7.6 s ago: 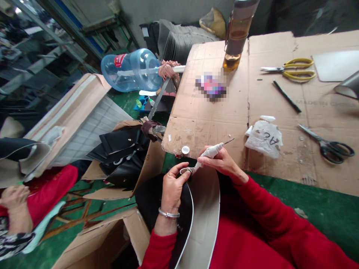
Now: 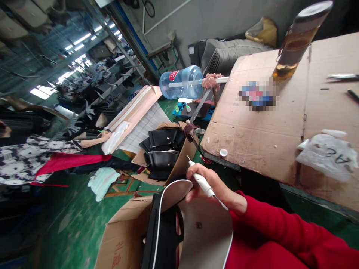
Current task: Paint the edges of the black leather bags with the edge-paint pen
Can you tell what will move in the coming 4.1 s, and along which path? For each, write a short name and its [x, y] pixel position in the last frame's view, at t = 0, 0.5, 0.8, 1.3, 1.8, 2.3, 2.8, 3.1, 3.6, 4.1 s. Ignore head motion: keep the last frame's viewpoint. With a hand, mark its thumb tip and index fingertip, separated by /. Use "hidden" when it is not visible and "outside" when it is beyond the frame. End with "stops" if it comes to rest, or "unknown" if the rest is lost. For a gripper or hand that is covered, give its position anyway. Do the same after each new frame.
white edge-paint pen: [203, 184] [200, 193] [202, 190] [206, 188] [205, 183] [212, 178] [259, 154] [251, 152] [249, 153] [253, 151]
black leather bag with beige lining: [185, 228] [188, 235] [186, 237] [188, 229] [196, 227] [204, 223] [220, 202] [224, 199] stops
right hand: [188, 200]/[188, 179] [187, 206]/[185, 193] [190, 199]/[190, 190] [194, 191]/[193, 183] [195, 184]/[196, 176] [200, 177]/[203, 173] [241, 150]/[237, 145] [235, 153]/[236, 152] [233, 154]/[233, 154] [237, 151]/[237, 151]

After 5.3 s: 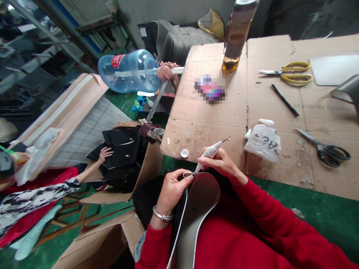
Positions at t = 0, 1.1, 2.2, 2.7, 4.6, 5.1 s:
white edge-paint pen: [211, 152] [209, 151] [212, 153] [209, 158] [222, 170] [173, 198]
black leather bag with beige lining: [190, 217] [185, 218] [184, 214] [186, 215] outside [88, 264]
left hand: [195, 176]/[195, 179] [184, 174]/[182, 171] [181, 170]/[175, 165] [184, 170]/[178, 166] outside outside
right hand: [198, 161]/[201, 165] [195, 155]/[196, 155] [196, 159]/[195, 157] [196, 167]/[194, 163] [203, 163]/[201, 153] [161, 205]/[159, 198]

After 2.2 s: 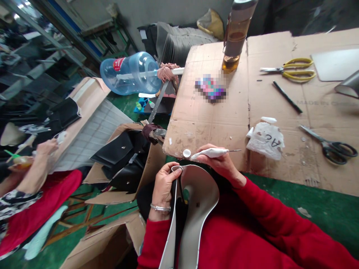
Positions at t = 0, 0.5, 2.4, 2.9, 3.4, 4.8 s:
white edge-paint pen: [214, 152] [211, 157] [224, 168] [176, 197] [162, 218] [167, 224]
black leather bag with beige lining: [187, 214] [189, 214] outside [94, 262] outside outside
left hand: [184, 170]/[178, 165] [186, 170]/[180, 165] [18, 267]/[2, 260] outside outside outside
right hand: [198, 159]/[197, 157] [198, 166]/[196, 163] [205, 161]/[203, 152] [165, 204]/[162, 198] [150, 225]/[150, 214] [163, 230]/[153, 231]

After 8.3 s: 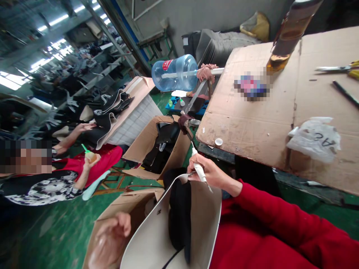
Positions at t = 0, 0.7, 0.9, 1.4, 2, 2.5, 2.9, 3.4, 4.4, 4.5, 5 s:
white edge-paint pen: [200, 170] [201, 162] [200, 164] [207, 161] [249, 140] [243, 143] [242, 142] [250, 139] [250, 139] [251, 138] [243, 142]
black leather bag with beige lining: [177, 224] [189, 215] [193, 215] [198, 210] [213, 196] [217, 192] [217, 190] [221, 192] [223, 195] [222, 194] [220, 194]
left hand: [111, 218]/[120, 211] [189, 177]/[190, 166] [194, 175]/[194, 170] [198, 168]/[197, 166] [212, 158]/[210, 160] [220, 156]/[218, 156] [220, 155]/[218, 155] [225, 158]/[223, 157] [225, 160]/[225, 163] [222, 158]/[222, 160] [221, 156]/[221, 156]
right hand: [187, 180]/[193, 171] [190, 169]/[194, 164] [192, 169]/[193, 166] [198, 163]/[198, 161] [232, 138]/[232, 138] [227, 142]/[228, 141] [227, 142]/[228, 142] [236, 141]/[235, 145] [236, 140]/[236, 148] [237, 138]/[235, 144] [227, 142]/[227, 142]

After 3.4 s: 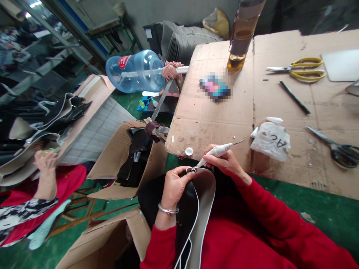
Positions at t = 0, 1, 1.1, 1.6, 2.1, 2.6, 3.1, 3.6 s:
left hand: [196, 172]/[195, 171] [197, 175]/[197, 178] [193, 173]/[194, 174] [193, 170]/[193, 169] stops
right hand: [203, 156]/[204, 158] [203, 154]/[205, 161] [204, 152]/[204, 156] [196, 156]/[197, 154] [197, 155]/[198, 154] [203, 157]/[203, 159] [200, 161]/[201, 164] [200, 166]/[200, 165]

